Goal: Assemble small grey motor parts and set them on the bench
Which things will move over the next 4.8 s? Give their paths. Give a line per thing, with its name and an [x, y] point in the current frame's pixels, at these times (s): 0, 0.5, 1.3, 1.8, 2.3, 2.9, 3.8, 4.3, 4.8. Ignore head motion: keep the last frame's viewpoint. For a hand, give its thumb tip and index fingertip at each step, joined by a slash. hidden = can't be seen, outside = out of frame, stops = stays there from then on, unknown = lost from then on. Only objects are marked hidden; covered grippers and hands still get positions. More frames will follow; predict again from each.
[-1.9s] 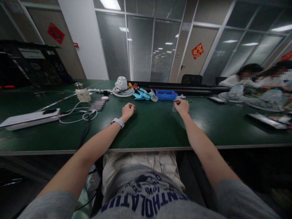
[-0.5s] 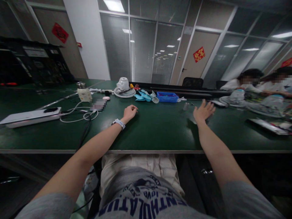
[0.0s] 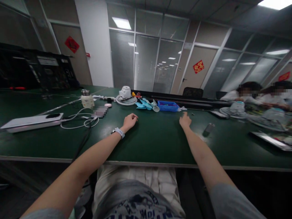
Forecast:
grey metal motor cylinder: [168, 118] [146, 120] [146, 120] [157, 116] [175, 119] [198, 124] hidden hidden hidden
tiny black motor part: hidden hidden hidden hidden hidden [138, 122] [193, 115] [198, 114] [200, 117]
left hand: [135, 118]/[138, 118] [146, 117]/[145, 112] [142, 113]/[136, 107] [140, 117]/[136, 114] [137, 116]/[136, 115] [132, 114]/[132, 113] [135, 116]/[134, 115] stops
right hand: [181, 117]/[184, 113] [144, 123]/[146, 111] [143, 123]/[147, 112] [155, 118]/[156, 112] [196, 121]/[204, 117] [139, 124]/[136, 123] [198, 118]/[195, 115] [202, 118]/[198, 114] [202, 119]/[199, 115]

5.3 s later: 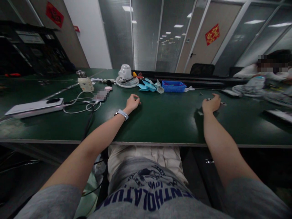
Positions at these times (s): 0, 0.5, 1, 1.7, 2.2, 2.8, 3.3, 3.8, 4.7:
grey metal motor cylinder: [208, 102] [182, 95] [151, 103] [165, 96] [203, 101] [204, 102] hidden hidden [162, 99]
tiny black motor part: hidden hidden hidden hidden hidden [143, 105] [203, 93] [203, 94] hidden
left hand: [138, 99]/[138, 98] [143, 98]/[141, 96] [151, 99]/[151, 99] [145, 104]/[144, 104] [144, 101]/[143, 102] [138, 95]/[136, 96] [139, 96]/[137, 97] [139, 96]/[138, 97] [149, 98]/[146, 94]
right hand: [206, 100]/[214, 95] [177, 97]/[183, 93] [147, 107]/[150, 99] [162, 99]/[166, 90] [199, 102]/[208, 96] [145, 107]/[141, 106] [207, 95]/[204, 91] [207, 98]/[203, 94] [157, 101]/[161, 91]

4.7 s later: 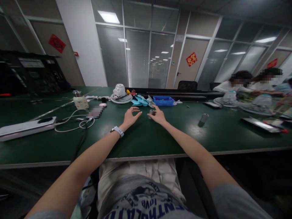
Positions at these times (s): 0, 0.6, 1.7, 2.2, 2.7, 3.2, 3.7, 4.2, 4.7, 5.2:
grey metal motor cylinder: [153, 113] [143, 117] [191, 115] [191, 115] [191, 114] [191, 113] [145, 115] [143, 117] [187, 113] [185, 113]
tiny black motor part: hidden hidden [137, 118] [149, 114] [191, 108] hidden hidden hidden hidden [137, 118]
left hand: [141, 113]/[139, 109] [140, 109]/[135, 106] [130, 111]/[129, 111] [131, 112]/[129, 111] [132, 112]/[130, 112] [132, 113]/[131, 112] [142, 113]/[138, 108] [138, 113]/[135, 108] [140, 119]/[138, 114] [129, 109]/[127, 110]
right hand: [148, 115]/[152, 106] [139, 121]/[141, 109] [153, 112]/[151, 106] [154, 114]/[149, 114] [194, 110]/[191, 108] [188, 113]/[195, 109] [142, 119]/[143, 110] [140, 119]/[143, 108] [185, 112]/[191, 110] [162, 109]/[166, 102]

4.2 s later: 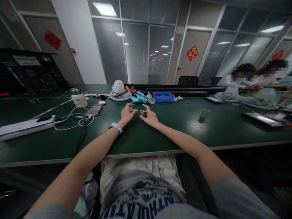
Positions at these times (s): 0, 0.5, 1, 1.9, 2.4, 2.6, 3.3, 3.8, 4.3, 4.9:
grey metal motor cylinder: [143, 114] [187, 109] [185, 109] hidden hidden hidden [185, 107] [159, 109] [144, 114] [180, 102]
tiny black motor part: hidden hidden [137, 116] [173, 101] [186, 104] [186, 104] hidden hidden hidden hidden
left hand: [138, 110]/[134, 105] [139, 116]/[138, 111] [128, 107]/[127, 108] [130, 109]/[129, 108] [131, 109]/[130, 109] [131, 109]/[130, 109] [131, 110]/[131, 110] [137, 109]/[133, 108] [143, 110]/[139, 107] [141, 116]/[138, 112]
right hand: [140, 116]/[143, 105] [185, 109]/[191, 105] [162, 106]/[165, 98] [173, 102]/[172, 100] [186, 105]/[186, 104] [186, 105]/[186, 104] [182, 107]/[186, 104] [156, 109]/[158, 103] [140, 117]/[140, 105] [177, 104]/[184, 97]

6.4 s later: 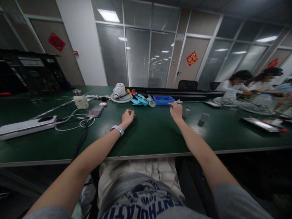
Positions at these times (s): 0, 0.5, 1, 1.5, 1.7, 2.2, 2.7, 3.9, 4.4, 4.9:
grey metal motor cylinder: [187, 113] [187, 113] [187, 112] [186, 112] [180, 109] [143, 117] [143, 116] [160, 106] [188, 110] [187, 113]
tiny black motor part: [169, 104] [185, 106] [187, 106] hidden hidden hidden hidden hidden [138, 118] [136, 119]
left hand: [133, 111]/[133, 112] [133, 112]/[133, 112] [134, 112]/[133, 112] [134, 112]/[133, 112] [134, 112]/[134, 112] [142, 113]/[139, 109] [141, 110]/[138, 105] [139, 117]/[137, 113] [130, 114]/[134, 115] [131, 115]/[134, 116]
right hand: [171, 107]/[167, 104] [189, 109]/[185, 105] [189, 109]/[187, 106] [184, 114]/[190, 110] [176, 111]/[181, 106] [139, 120]/[140, 110] [140, 120]/[141, 109] [158, 109]/[162, 101] [184, 114]/[192, 108] [137, 123]/[134, 119]

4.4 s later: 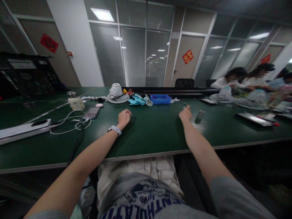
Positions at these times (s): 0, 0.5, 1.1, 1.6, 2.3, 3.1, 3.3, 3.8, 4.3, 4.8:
grey metal motor cylinder: [185, 108] [184, 111] [184, 111] [184, 110] [184, 109] [140, 116] [139, 115] [178, 105] [185, 109] [186, 111]
tiny black motor part: [135, 118] [133, 119] [162, 104] [184, 104] hidden hidden hidden hidden hidden [133, 119]
left hand: [127, 114]/[132, 115] [128, 115]/[131, 116] [128, 115]/[131, 116] [128, 115]/[131, 116] [128, 115]/[132, 117] [139, 112]/[137, 107] [137, 110]/[135, 105] [134, 118]/[133, 113] [135, 115]/[133, 112] [128, 109]/[127, 109]
right hand: [182, 112]/[189, 106] [135, 123]/[131, 119] [165, 106]/[161, 104] [186, 107]/[184, 103] [182, 110]/[188, 105] [136, 118]/[137, 108] [135, 119]/[137, 108] [175, 107]/[180, 100] [184, 110]/[189, 105] [160, 107]/[161, 100]

